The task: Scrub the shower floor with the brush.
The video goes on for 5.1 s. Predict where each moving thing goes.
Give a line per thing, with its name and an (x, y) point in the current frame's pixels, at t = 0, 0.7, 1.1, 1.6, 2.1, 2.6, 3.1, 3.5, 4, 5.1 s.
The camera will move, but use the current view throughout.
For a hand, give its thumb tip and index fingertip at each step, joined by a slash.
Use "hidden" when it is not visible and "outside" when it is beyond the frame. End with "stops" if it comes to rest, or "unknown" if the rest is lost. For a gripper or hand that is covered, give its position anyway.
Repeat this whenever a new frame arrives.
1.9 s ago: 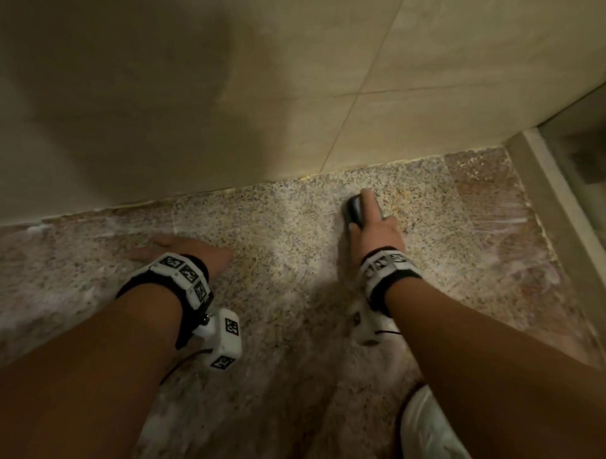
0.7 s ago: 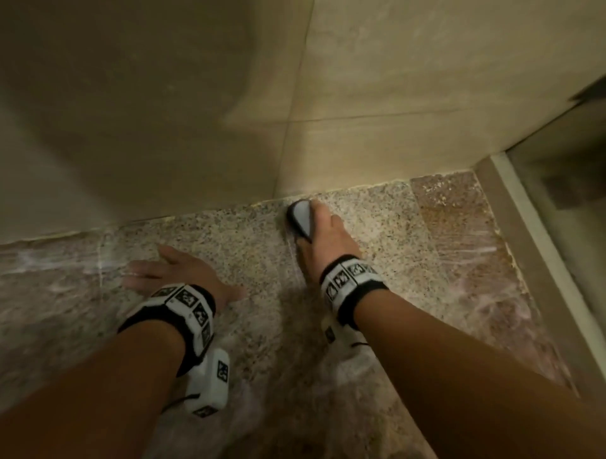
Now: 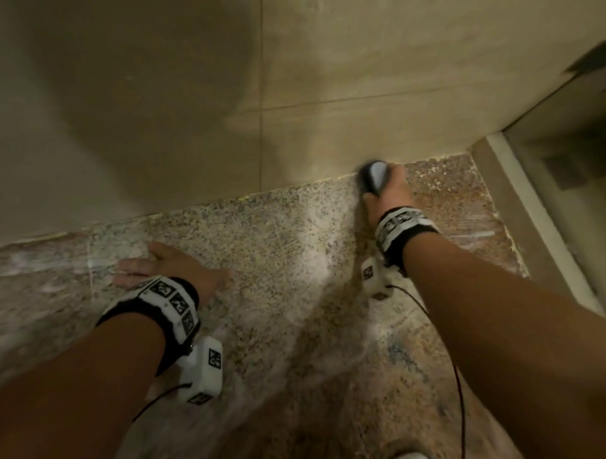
dark blue and grey scrub brush: (375, 177) (397, 175) (437, 160) (461, 156) (402, 187) (473, 156) (470, 156) (438, 158) (442, 161) (390, 213)
left hand: (240, 275)/(151, 240) (313, 254)/(220, 215) (315, 251)/(219, 213) (314, 255)/(222, 211) (313, 256)/(221, 210) (321, 254)/(222, 209) (319, 257)/(224, 209) (325, 252)/(228, 209) (318, 244)/(243, 214) (320, 251)/(242, 212)
right hand: (370, 193)/(388, 170) (389, 192)/(406, 168) (425, 171)/(457, 155) (452, 166)/(483, 154) (399, 203)/(418, 173) (476, 176)/(488, 147) (477, 178)/(489, 150) (436, 166)/(461, 158) (433, 178)/(454, 157) (387, 229)/(404, 201)

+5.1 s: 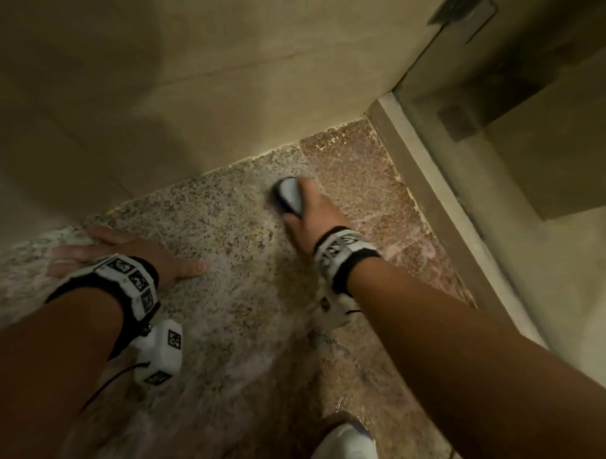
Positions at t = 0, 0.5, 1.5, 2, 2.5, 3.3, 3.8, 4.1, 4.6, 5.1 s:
dark blue and grey scrub brush: (289, 197) (422, 228) (344, 283) (261, 289) outside outside outside outside outside outside
left hand: (213, 256)/(110, 229) (214, 263)/(111, 223) (198, 294)/(103, 233) (121, 303)/(70, 260) outside outside outside outside outside outside
right hand: (289, 215)/(302, 181) (408, 237)/(439, 228) (325, 300)/(352, 277) (255, 305)/(278, 267) (2, 285)/outside outside outside outside outside outside

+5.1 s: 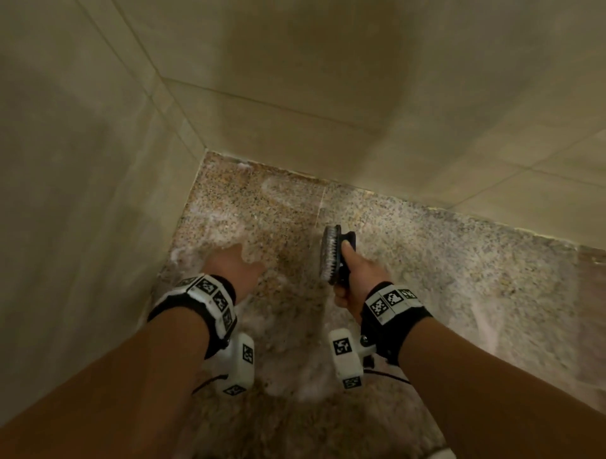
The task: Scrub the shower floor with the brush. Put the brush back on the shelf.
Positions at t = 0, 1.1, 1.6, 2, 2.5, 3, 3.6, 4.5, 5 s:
dark blue and grey scrub brush: (337, 256) (557, 338) hidden hidden hidden hidden hidden hidden hidden
left hand: (263, 259)/(236, 241) outside/(112, 417) unknown
right hand: (341, 245)/(331, 266) (550, 342)/(509, 333) unknown

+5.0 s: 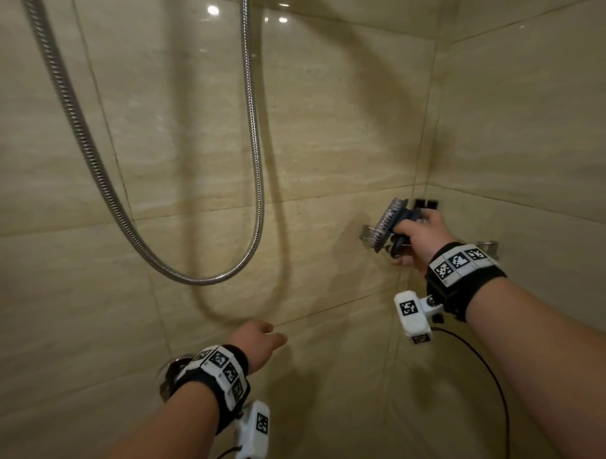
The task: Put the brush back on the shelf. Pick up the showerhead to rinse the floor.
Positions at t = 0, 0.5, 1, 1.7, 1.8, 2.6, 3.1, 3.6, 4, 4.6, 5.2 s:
dark blue and grey scrub brush: (394, 226) (429, 212) (417, 216) (409, 222) (410, 223) (412, 227) (406, 228) stops
left hand: (285, 334)/(271, 328) (311, 325)/(295, 322) (318, 315)/(303, 311) (315, 317)/(300, 314) (314, 317)/(299, 315) (290, 327)/(281, 328) (249, 351)/(245, 355) (139, 410)/(137, 418) (97, 409)/(98, 415) (125, 282)/(124, 290) (155, 141)/(156, 154)
right hand: (395, 229)/(413, 211) (421, 219)/(429, 216) (417, 222)/(425, 223) (415, 228)/(430, 241) (416, 228)/(431, 242) (429, 237)/(435, 236) (404, 232)/(414, 243) (296, 305)/(301, 313) (256, 307)/(258, 311) (270, 169)/(274, 185) (268, 35)/(269, 58)

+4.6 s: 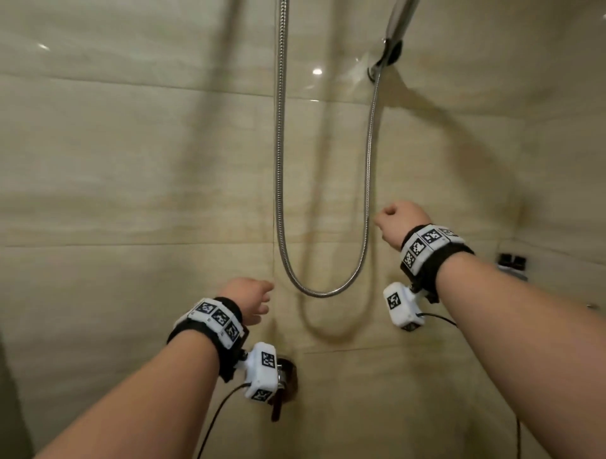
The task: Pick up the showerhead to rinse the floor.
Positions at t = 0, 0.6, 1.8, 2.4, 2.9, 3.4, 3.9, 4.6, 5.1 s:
chrome handheld showerhead with hose: (401, 19) (401, 19) outside outside outside outside (517, 123) (436, 325) (385, 414)
left hand: (274, 284)/(272, 289) (322, 196)/(321, 204) (332, 141)/(328, 149) (336, 135)/(333, 142) (341, 134)/(339, 142) (353, 137)/(351, 144) (377, 214)/(377, 219) (319, 358)/(319, 363) outside
right hand: (380, 216)/(381, 228) (396, 132)/(392, 144) (396, 32)/(398, 29) (395, 6)/(405, 9) outside (419, 22)/(421, 29) (436, 172)/(445, 167) (394, 359)/(401, 349) (362, 437)/(371, 454)

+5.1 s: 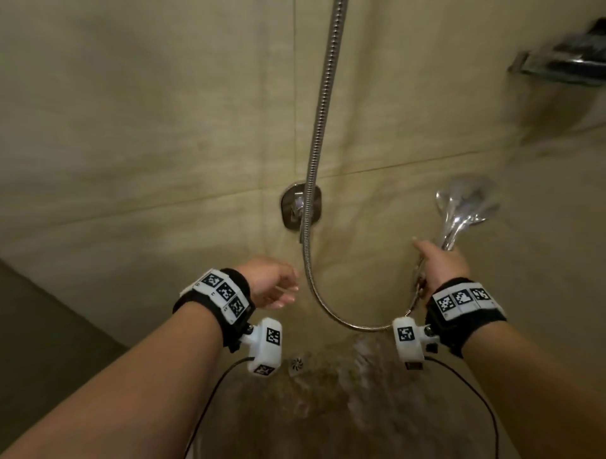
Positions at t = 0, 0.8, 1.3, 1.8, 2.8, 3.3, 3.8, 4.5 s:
chrome handheld showerhead with hose: (461, 213) (455, 278) (462, 283) (449, 286) (435, 291) (406, 309) (349, 320) (354, 336)
left hand: (293, 280)/(297, 281) (306, 263)/(303, 247) (308, 256)/(303, 240) (300, 262)/(296, 249) (302, 260)/(302, 242) (242, 363)/(243, 364) outside outside
right hand: (412, 241)/(418, 254) (430, 310)/(432, 313) (439, 314)/(439, 317) (430, 320)/(430, 321) (416, 328)/(416, 331) (383, 346)/(380, 357) (325, 358)/(329, 369) (325, 376)/(335, 387)

